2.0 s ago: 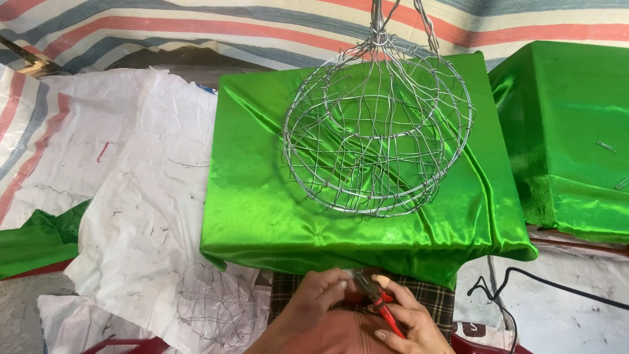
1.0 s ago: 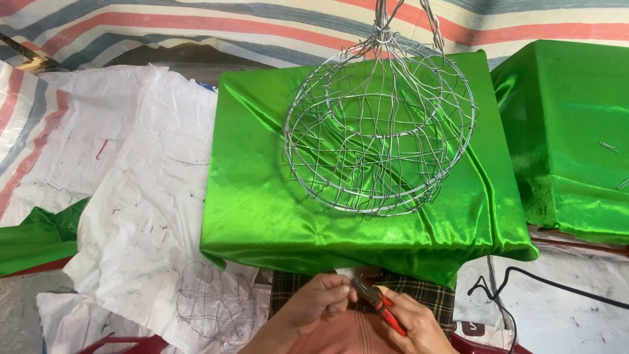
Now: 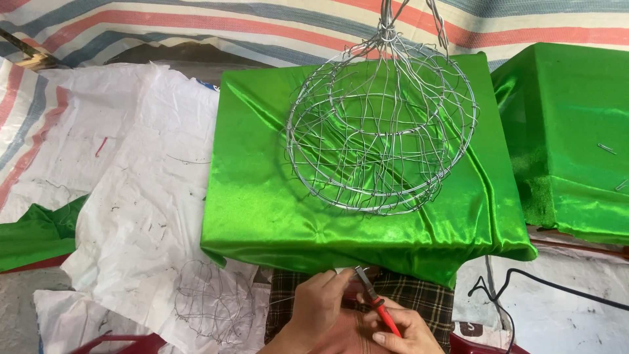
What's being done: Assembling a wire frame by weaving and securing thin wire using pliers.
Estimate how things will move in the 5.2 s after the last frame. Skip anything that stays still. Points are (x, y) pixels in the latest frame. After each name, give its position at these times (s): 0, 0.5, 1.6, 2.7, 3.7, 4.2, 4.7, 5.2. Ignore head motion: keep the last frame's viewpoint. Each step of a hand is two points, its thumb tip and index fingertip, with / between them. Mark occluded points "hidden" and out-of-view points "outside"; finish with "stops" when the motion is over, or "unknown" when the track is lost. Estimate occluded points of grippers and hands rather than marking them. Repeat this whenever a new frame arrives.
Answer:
red-handled pliers: (378, 304) (378, 300) (385, 303) (385, 302) (386, 310) (391, 308) (394, 299) (433, 260)
thin wire piece: (354, 271) (350, 270) (357, 279) (357, 277) (362, 285) (358, 287) (360, 276) (307, 243)
left hand: (343, 280)/(351, 273) (342, 280)/(351, 273) (355, 283)/(363, 279) (353, 280)/(360, 285) (361, 290)/(348, 304) (354, 288)/(361, 299) (362, 281)/(366, 291) (309, 249)/(316, 247)
right hand: (373, 335)/(366, 328) (376, 318)/(371, 306) (380, 336)/(370, 325) (377, 331)/(370, 306) (385, 337)/(377, 331) (386, 339)/(376, 316) (387, 321)/(381, 308) (423, 293)/(413, 281)

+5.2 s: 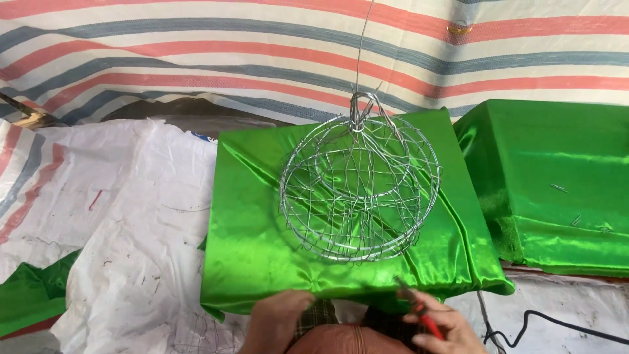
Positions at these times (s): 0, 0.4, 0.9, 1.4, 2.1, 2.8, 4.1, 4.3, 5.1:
red-handled pliers: (419, 308) (448, 241) (434, 233) stops
thin wire piece: (305, 297) (224, 247) (371, 274) (385, 289) (421, 263) (421, 254) (392, 247) (391, 247) (382, 251)
left hand: (307, 303)/(313, 300) (242, 269)/(254, 259) (357, 249)/(362, 252) (348, 226)/(354, 182) (371, 156)/(354, 117) (365, 150)/(357, 125) (370, 137)/(355, 129) (369, 139)/(355, 128) (363, 137)/(353, 126)
right hand: (414, 338)/(405, 327) (448, 258)/(451, 249) (400, 295)/(390, 278) (390, 295)/(381, 284) (429, 275)/(425, 260) (429, 266)/(425, 252) (398, 259)/(392, 247) (398, 260)/(392, 246) (387, 259)/(381, 247)

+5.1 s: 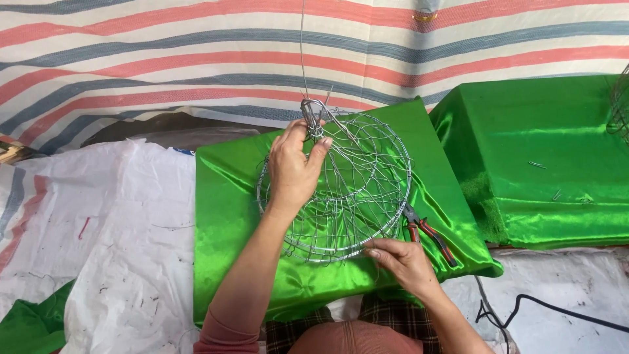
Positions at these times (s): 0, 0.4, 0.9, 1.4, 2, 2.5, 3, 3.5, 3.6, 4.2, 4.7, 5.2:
thin wire piece: (367, 248) (369, 238) (368, 240) (367, 242) (366, 241) (386, 260) (391, 268) (384, 273) (382, 272) (369, 264) (359, 275) (275, 307)
left hand: (329, 138)/(319, 128) (327, 136)/(313, 133) (329, 138)/(313, 132) (326, 137)/(315, 131) (325, 136)/(315, 124) (325, 135)/(315, 118) (331, 164)/(304, 132) (362, 268)/(380, 243) (380, 297)/(391, 263) (371, 270)/(372, 266) (366, 277)/(385, 273) (288, 310)/(304, 310)
right hand: (372, 255)/(365, 244) (370, 250)/(371, 236) (367, 253)/(373, 241) (370, 246)/(380, 249) (367, 246)/(370, 239) (385, 271)/(388, 279) (384, 288)/(380, 282) (391, 292)/(385, 283) (387, 286)/(381, 275) (374, 272)/(370, 262) (369, 286)/(365, 284) (337, 329)/(332, 322)

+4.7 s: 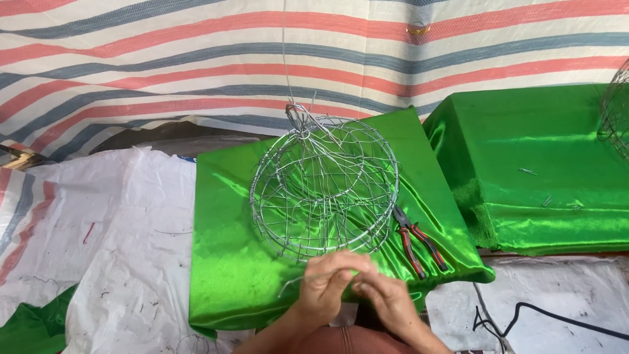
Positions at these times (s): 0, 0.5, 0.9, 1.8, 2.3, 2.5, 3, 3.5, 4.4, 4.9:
round wire cage frame: (324, 187) (324, 187) (324, 187) (323, 187) (323, 181) (322, 181) (321, 186) (321, 186) (314, 179) (313, 177)
thin wire piece: (346, 274) (265, 305) (298, 298) (360, 291) (360, 287) (356, 288) (353, 291) (361, 288) (353, 278) (351, 276)
left hand: (347, 273)/(366, 270) (275, 305)/(291, 306) (291, 299)/(304, 299) (337, 293)/(340, 298) (339, 279)/(347, 259) (332, 282)/(341, 266) (334, 285)/(331, 285) (343, 280)/(348, 271) (339, 274)/(348, 261) (331, 277)/(348, 261)
right hand: (359, 287)/(354, 285) (325, 329)/(322, 322) (377, 263)/(393, 239) (371, 240)/(381, 232) (372, 233)/(380, 225) (371, 233)/(378, 228) (370, 235)/(377, 231) (378, 244)/(383, 230) (390, 237)/(385, 227) (375, 246)/(386, 224)

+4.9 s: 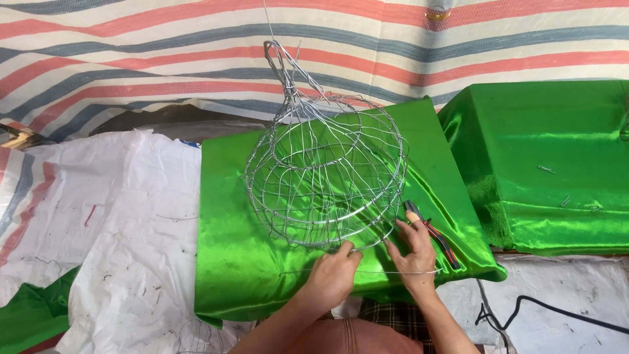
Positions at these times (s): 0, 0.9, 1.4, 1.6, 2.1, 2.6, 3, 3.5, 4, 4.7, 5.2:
round wire cage frame: (325, 170) (327, 171) (323, 168) (321, 166) (318, 165) (318, 165) (318, 165) (318, 166) (317, 166) stops
thin wire piece: (361, 272) (360, 272) (358, 270) (357, 270) (354, 268) (352, 266) (354, 266) (354, 267) (355, 268) (358, 266) (353, 255)
left hand: (340, 272)/(358, 257) (342, 266)/(356, 261) (344, 261)/(357, 255) (344, 259)/(355, 259) (335, 257)/(354, 254) (331, 256)/(350, 259) (336, 253)/(352, 253) (339, 252)/(350, 258) (339, 254)/(353, 257) (344, 256)/(362, 252) (345, 243)/(348, 244)
right hand: (387, 243)/(399, 221) (392, 235)/(404, 219) (386, 238)/(394, 227) (381, 236)/(367, 239) (385, 230)/(374, 226) (388, 221)/(389, 206) (388, 220)/(383, 214) (378, 237)/(362, 238) (389, 223)/(377, 226) (380, 234)/(370, 232) (372, 227)/(368, 218)

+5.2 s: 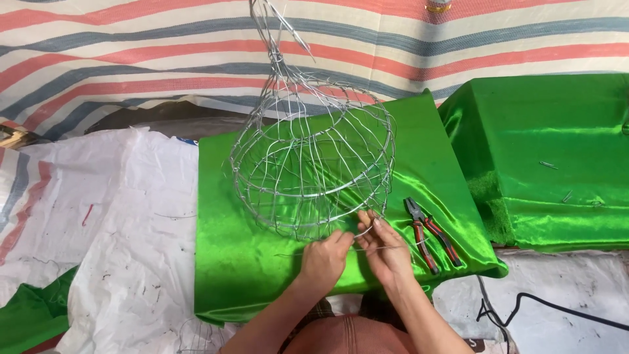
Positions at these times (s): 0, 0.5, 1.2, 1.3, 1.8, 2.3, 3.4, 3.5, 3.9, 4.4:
round wire cage frame: (313, 159) (316, 159) (321, 168) (321, 168) (323, 169) (328, 173) stops
thin wire piece: (354, 251) (354, 256) (360, 277) (362, 285) (234, 298) (363, 319) (400, 326) (403, 325) (412, 284) (443, 221)
left hand: (345, 239)/(348, 240) (336, 245)/(350, 246) (349, 270)/(370, 247) (348, 275)/(373, 259) (260, 279)/(278, 268) (339, 321)/(348, 329) outside outside (362, 328)/(371, 326) (370, 267)/(358, 238)
right hand: (372, 223)/(368, 213) (387, 212)/(372, 210) (387, 218)/(374, 217) (387, 218)/(372, 220) (386, 221)/(374, 231) (383, 298)/(386, 284) (444, 281)/(439, 277) (439, 273)/(433, 269) (404, 298)/(393, 294) (453, 209)/(448, 212)

